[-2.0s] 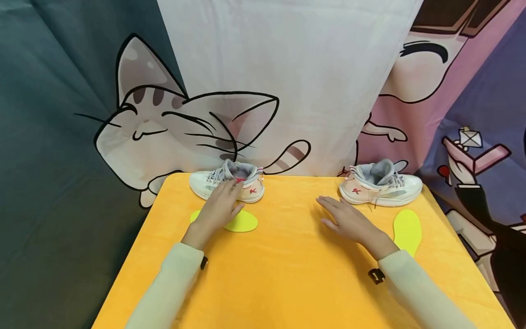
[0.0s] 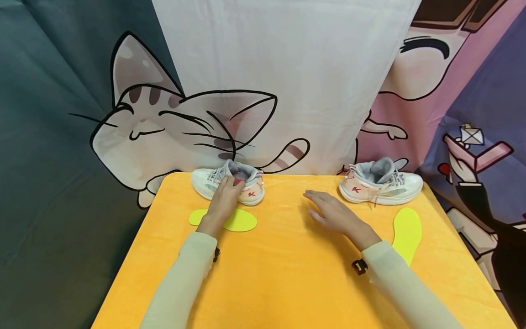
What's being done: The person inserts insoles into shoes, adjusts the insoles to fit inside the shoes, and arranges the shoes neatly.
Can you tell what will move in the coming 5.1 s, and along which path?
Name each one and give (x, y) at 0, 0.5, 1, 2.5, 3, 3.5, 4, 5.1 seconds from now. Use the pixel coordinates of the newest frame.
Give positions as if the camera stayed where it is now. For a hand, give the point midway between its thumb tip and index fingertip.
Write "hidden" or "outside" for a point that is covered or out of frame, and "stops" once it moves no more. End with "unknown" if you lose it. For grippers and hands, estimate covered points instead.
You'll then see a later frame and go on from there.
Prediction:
white sneaker: (228, 184) (239, 189) (254, 197) (287, 215) (290, 217) (289, 218) (289, 219) (293, 221)
left hand: (239, 186) (250, 197) (262, 207) (286, 231) (283, 229) (273, 214) (279, 212) (287, 213)
right hand: (307, 204) (303, 200) (295, 194) (307, 216) (308, 222) (309, 214) (301, 216) (305, 220)

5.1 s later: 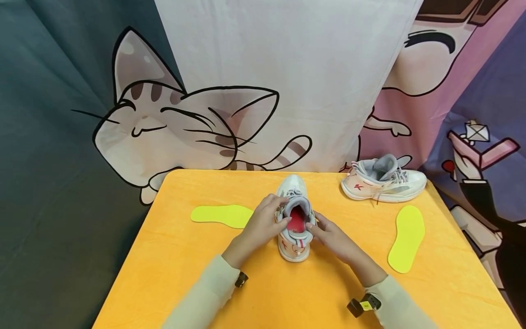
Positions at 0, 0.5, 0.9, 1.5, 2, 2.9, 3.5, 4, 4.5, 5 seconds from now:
left hand: (289, 210) (290, 207) (289, 200) (285, 188) (285, 187) (303, 199) (298, 192) (295, 188) (293, 192) (286, 208)

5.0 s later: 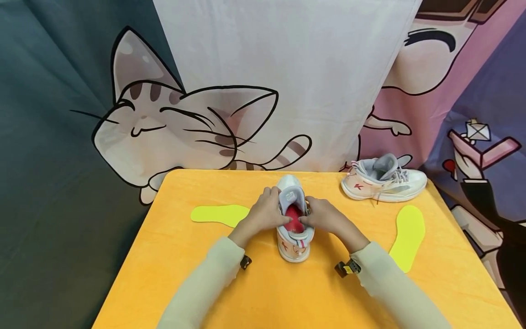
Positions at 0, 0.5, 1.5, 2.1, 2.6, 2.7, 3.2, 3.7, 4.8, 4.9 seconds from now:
left hand: (286, 208) (283, 208) (279, 204) (279, 204) (280, 203) (280, 203) (284, 207) (279, 205) (226, 209) (225, 210)
right hand: (301, 212) (301, 210) (305, 210) (306, 210) (306, 211) (305, 211) (303, 210) (306, 209) (334, 212) (336, 213)

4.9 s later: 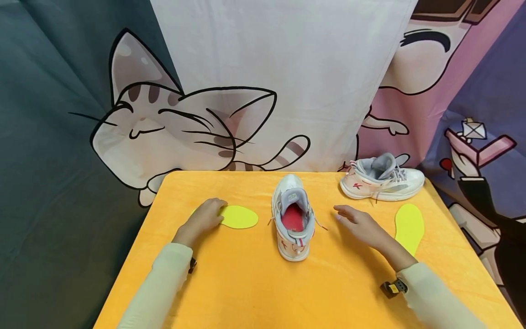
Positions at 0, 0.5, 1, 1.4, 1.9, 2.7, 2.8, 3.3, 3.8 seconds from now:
yellow insole: (228, 216) (226, 215) (226, 218) (228, 213) (237, 208) (265, 196) (270, 195) (288, 191) (291, 193)
left hand: (224, 211) (223, 210) (219, 215) (220, 213) (228, 206) (252, 200) (256, 200) (277, 199) (279, 196)
right hand: (335, 212) (340, 215) (340, 216) (340, 212) (335, 206) (323, 202) (318, 203) (293, 213) (300, 217)

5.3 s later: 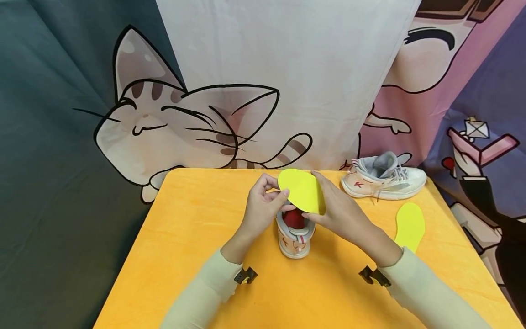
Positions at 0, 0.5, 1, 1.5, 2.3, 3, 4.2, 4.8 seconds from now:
white sneaker: (294, 224) (294, 224) (298, 215) stops
yellow insole: (302, 191) (317, 194) (327, 199) (334, 206) (331, 200) (299, 204) (311, 208) (305, 207)
right hand: (308, 194) (321, 197) (333, 202) (340, 208) (334, 203) (312, 202) (328, 219) (327, 213)

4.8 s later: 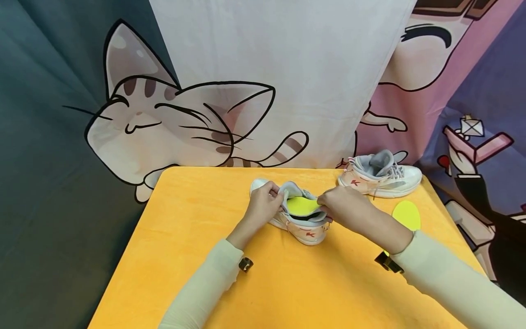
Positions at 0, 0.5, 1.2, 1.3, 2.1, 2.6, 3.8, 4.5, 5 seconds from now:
yellow insole: (302, 207) (298, 206) (292, 207) (291, 207) (293, 208) (300, 212) (303, 210) (314, 207) (313, 207)
left hand: (282, 195) (282, 195) (283, 196) (283, 196) (282, 196) (284, 195) (253, 191) (257, 199) (295, 180)
right hand: (323, 212) (316, 211) (299, 214) (297, 215) (296, 214) (315, 198) (319, 202) (323, 197) (323, 186)

